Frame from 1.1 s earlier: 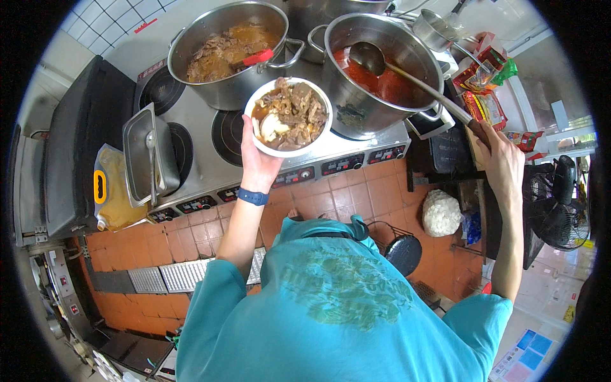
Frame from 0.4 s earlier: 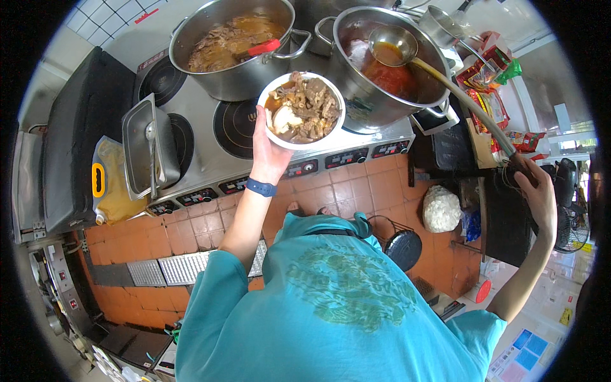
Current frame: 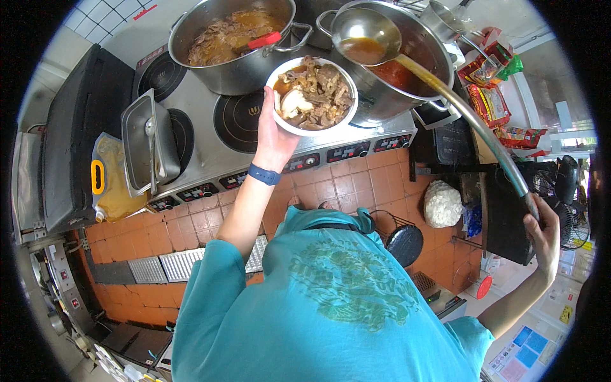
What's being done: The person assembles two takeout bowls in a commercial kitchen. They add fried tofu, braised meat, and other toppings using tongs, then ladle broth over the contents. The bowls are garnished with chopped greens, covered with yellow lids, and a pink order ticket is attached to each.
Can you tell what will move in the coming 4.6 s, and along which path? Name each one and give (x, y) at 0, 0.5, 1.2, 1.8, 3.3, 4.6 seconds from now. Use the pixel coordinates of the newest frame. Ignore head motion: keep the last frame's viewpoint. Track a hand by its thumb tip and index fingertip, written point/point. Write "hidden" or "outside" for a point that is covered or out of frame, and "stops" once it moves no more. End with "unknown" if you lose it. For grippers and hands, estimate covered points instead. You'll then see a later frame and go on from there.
white takeout bowl of braised meat: (311, 95) (315, 104) (321, 120) (337, 165) (371, 223) (388, 269)
long-handled metal ladle: (447, 94) (426, 115) (455, 93) (433, 89) hidden hidden
crumpled white tissue: hidden hidden hidden hidden (448, 299) (426, 271)
left hand: (265, 88)/(289, 80) (267, 88)/(293, 81) (274, 116)/(299, 105) (301, 148)/(323, 145) (387, 192)/(383, 214) (423, 264)/(424, 268)
right hand: (525, 216)/(527, 199) (510, 241)/(515, 211) (509, 171)/(511, 151) (478, 110)/(482, 108) (344, 234)/(343, 235) (363, 251)/(356, 263)

